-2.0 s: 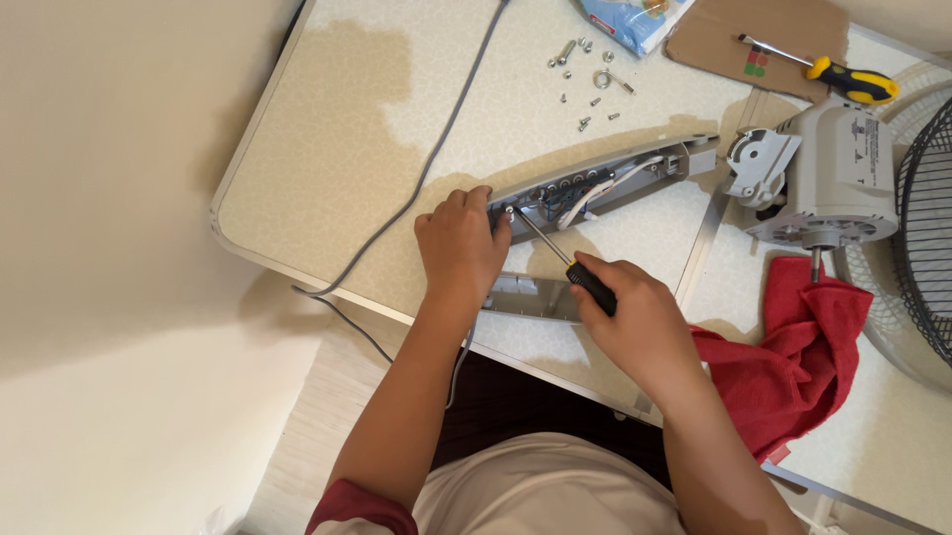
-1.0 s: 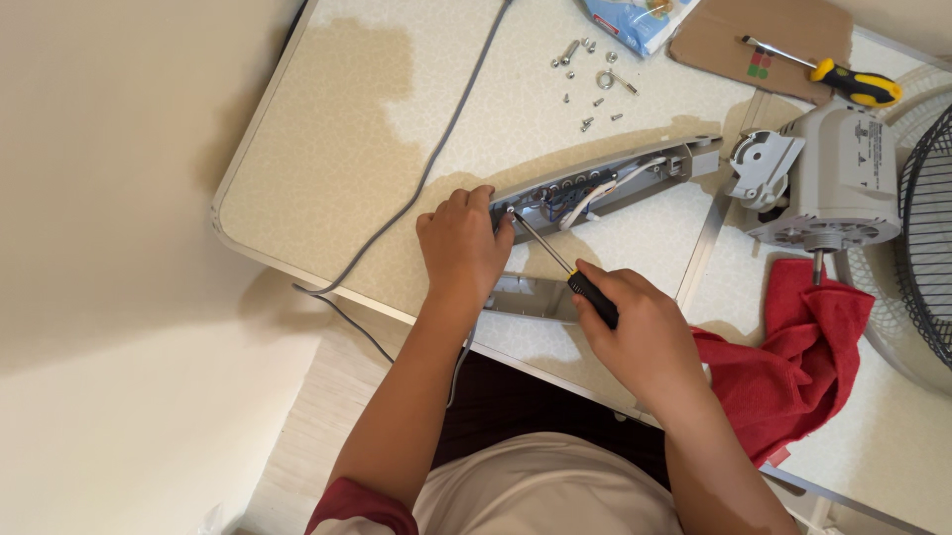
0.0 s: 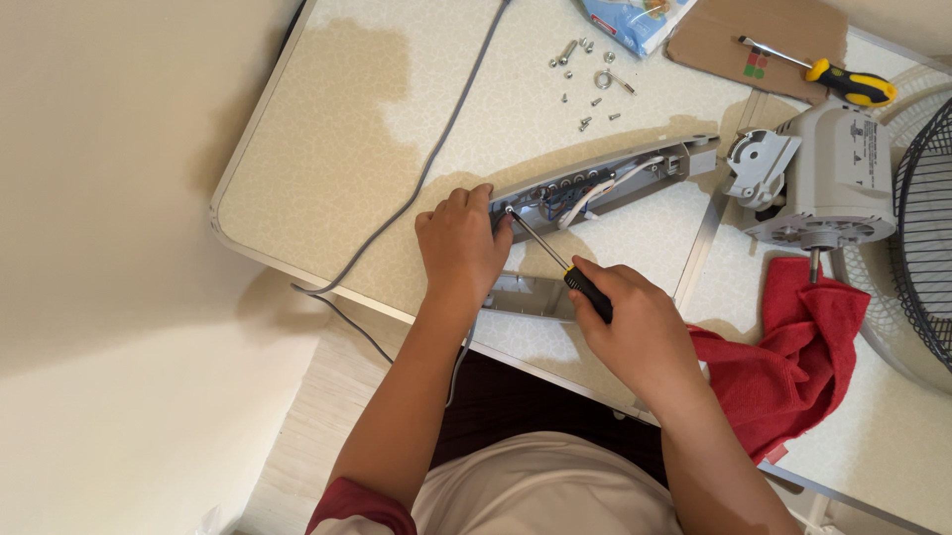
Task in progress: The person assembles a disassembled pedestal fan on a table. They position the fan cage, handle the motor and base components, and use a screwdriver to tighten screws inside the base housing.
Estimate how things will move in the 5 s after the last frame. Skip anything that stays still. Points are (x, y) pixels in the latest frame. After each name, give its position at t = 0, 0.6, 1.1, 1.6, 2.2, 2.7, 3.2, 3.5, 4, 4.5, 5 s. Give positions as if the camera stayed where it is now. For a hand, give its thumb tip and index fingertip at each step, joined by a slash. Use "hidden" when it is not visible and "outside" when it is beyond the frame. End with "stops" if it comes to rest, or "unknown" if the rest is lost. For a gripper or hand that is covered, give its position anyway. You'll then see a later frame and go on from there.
black and yellow Phillips screwdriver: (573, 272) (583, 268) (594, 248) (525, 214) (526, 211) (518, 210) (526, 209) (531, 208) (527, 205) stops
right hand: (577, 295)/(578, 261) (588, 292)/(594, 257) (587, 269)/(602, 233) (537, 232)/(536, 211) (525, 225)/(536, 216) (520, 224)/(530, 214) (528, 220)/(530, 212) (530, 222)/(533, 208) (526, 218)/(535, 207) (522, 220)/(527, 203) (521, 220)/(526, 204)

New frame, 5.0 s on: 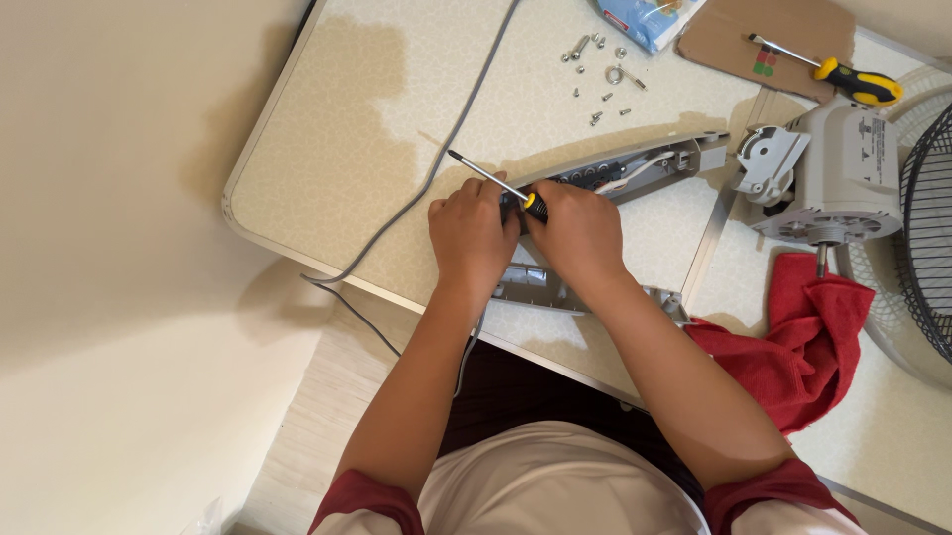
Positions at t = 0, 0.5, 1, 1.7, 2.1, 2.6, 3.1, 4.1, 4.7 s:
left hand: (511, 213)/(504, 176) (510, 213)/(504, 176) (512, 215)/(498, 182) (512, 211)/(500, 195) (512, 212)/(497, 192) (514, 212)/(496, 191) (517, 212)/(497, 187) (512, 212)/(497, 187) (511, 214)/(509, 173)

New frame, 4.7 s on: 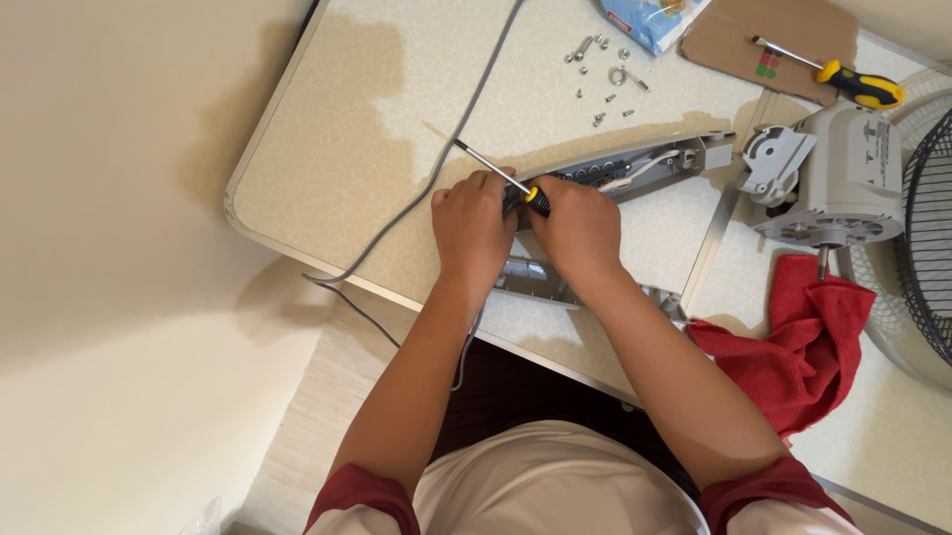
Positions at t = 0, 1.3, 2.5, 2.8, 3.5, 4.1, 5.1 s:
black and yellow Phillips screwdriver: (533, 195) (532, 190) (537, 188) (534, 189) (545, 199) (609, 265) (606, 250)
right hand: (532, 207)/(533, 198) (530, 204)/(539, 199) (532, 204)/(544, 199) (529, 205)/(543, 200) (530, 214)/(540, 195) (613, 293)/(619, 251) (614, 274)/(606, 233)

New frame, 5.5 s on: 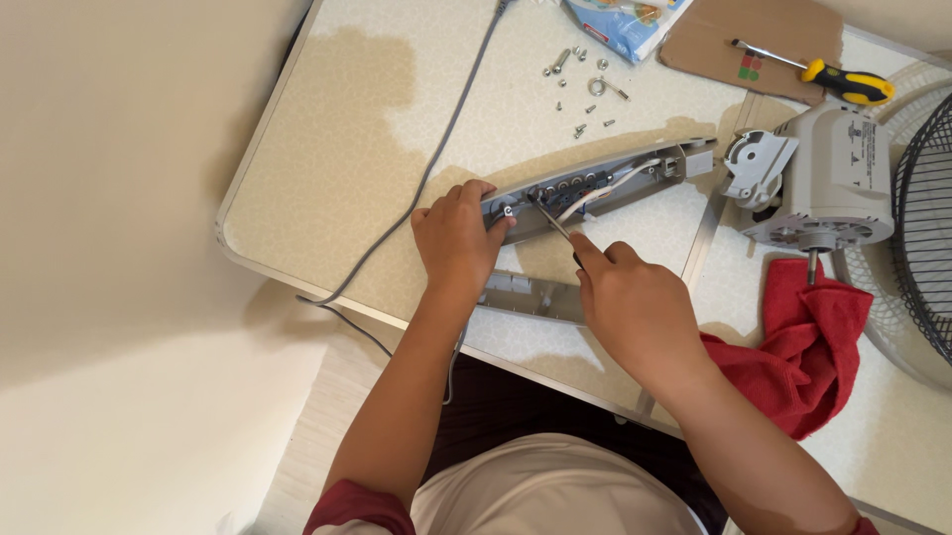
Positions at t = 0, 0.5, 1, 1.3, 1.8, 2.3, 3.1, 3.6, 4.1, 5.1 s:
black and yellow Phillips screwdriver: (580, 256) (573, 249) (615, 236) (660, 274) (646, 269) stops
right hand: (582, 279)/(579, 237) (575, 272)/(579, 235) (607, 262)/(625, 241) (664, 295)/(662, 264) (650, 290)/(647, 253) (528, 236)/(512, 210) (523, 222)/(511, 207) (523, 221)/(510, 203) (522, 221)/(509, 206) (514, 220)/(511, 212)

